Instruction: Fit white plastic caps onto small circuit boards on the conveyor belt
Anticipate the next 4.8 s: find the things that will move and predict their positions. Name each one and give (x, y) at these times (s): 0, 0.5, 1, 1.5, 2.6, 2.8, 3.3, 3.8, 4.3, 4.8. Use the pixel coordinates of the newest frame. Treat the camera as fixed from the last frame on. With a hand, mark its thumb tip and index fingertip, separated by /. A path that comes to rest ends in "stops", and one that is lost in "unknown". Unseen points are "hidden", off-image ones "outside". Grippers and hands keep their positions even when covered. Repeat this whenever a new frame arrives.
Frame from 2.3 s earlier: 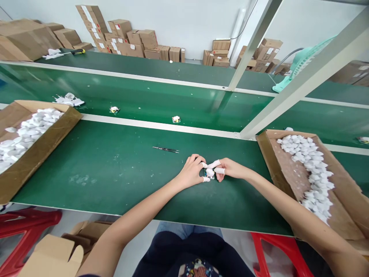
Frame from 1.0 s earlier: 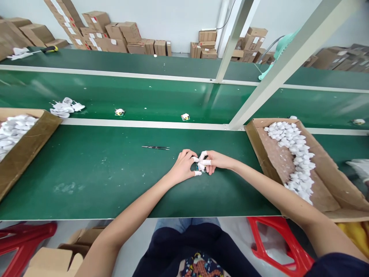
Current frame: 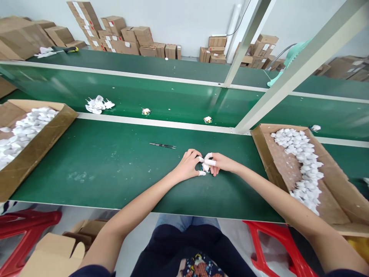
small green circuit board: (205, 168) (203, 168) (203, 138) (201, 120) (221, 120) (221, 120) (221, 120) (221, 120) hidden hidden
small green circuit board: (146, 112) (146, 112) (146, 112) (146, 112) (195, 167) (198, 161) (201, 159) stops
white plastic cap: (206, 167) (204, 167) (202, 137) hidden hidden hidden hidden hidden hidden hidden
left hand: (204, 172)/(202, 162) (203, 174)/(199, 163) (192, 156)/(194, 152) (192, 162)/(193, 157) (200, 176)/(194, 158) (196, 166)/(195, 156) (199, 164)/(200, 155) (199, 164)/(201, 155) (200, 166)/(200, 155) (200, 167)/(201, 157)
right hand: (205, 164)/(206, 164) (209, 173)/(211, 169) (201, 141)/(204, 140) (179, 119)/(181, 110) (221, 148)/(221, 145) (265, 136)/(263, 138) (283, 144)/(288, 142) (280, 142)/(283, 140) (282, 143)/(286, 140) (262, 134)/(260, 134)

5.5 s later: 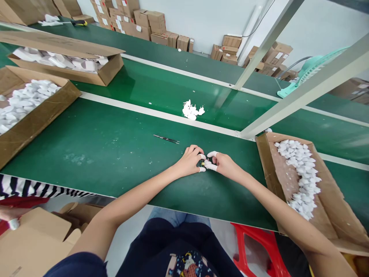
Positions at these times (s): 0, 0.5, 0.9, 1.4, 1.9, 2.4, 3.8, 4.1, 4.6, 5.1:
small green circuit board: (206, 163) (206, 163) (204, 161) (203, 163) (205, 163) (204, 163) (202, 160) (203, 161) (204, 161) (213, 128)
white plastic cap: (208, 164) (207, 162) (206, 162) (207, 164) (207, 163) (207, 162) (205, 160) (204, 161) (203, 163) (209, 130)
left hand: (204, 169)/(203, 159) (204, 168)/(203, 159) (203, 168)/(203, 159) (203, 167)/(202, 160) (204, 168)/(203, 159) (203, 168)/(204, 159) (203, 169)/(204, 159) (203, 169)/(202, 159) (201, 171)/(199, 159) (190, 155)/(190, 149)
right hand: (207, 165)/(212, 164) (207, 165)/(207, 160) (206, 165)/(208, 161) (203, 160)/(206, 160) (206, 160)/(207, 160) (209, 164)/(207, 160) (208, 164)/(208, 161) (206, 162)/(206, 161) (203, 165)/(205, 163) (209, 137)/(212, 136)

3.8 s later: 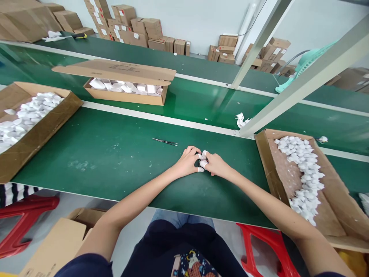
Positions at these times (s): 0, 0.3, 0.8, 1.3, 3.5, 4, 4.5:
small green circuit board: (202, 162) (202, 163) (200, 165) (206, 132) hidden hidden hidden
black tweezers: (166, 142) (166, 142) (166, 142) (166, 142) (194, 148) (192, 143) (193, 144)
white plastic cap: (204, 162) (203, 162) (202, 164) (207, 131) hidden hidden hidden
left hand: (202, 170)/(202, 160) (202, 170)/(201, 160) (200, 172)/(198, 161) (188, 157)/(188, 151) (183, 151)/(184, 149) (181, 144)/(182, 146) (173, 143)/(181, 149)
right hand: (206, 165)/(206, 162) (204, 163)/(204, 162) (202, 166)/(204, 164) (207, 138)/(210, 137) (195, 162)/(196, 156) unknown

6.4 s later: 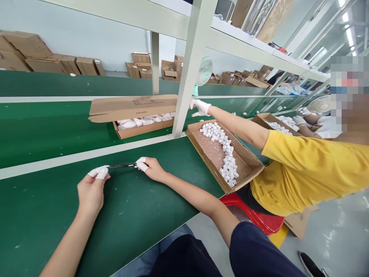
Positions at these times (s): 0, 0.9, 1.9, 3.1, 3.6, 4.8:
left hand: (109, 170)/(105, 169) (109, 172)/(108, 171) (110, 174)/(106, 170) (112, 173)/(110, 171) (111, 173)/(110, 171) (111, 175)/(113, 173)
right hand: (138, 164)/(137, 168) (141, 158)/(142, 163) (143, 155)/(144, 161) stops

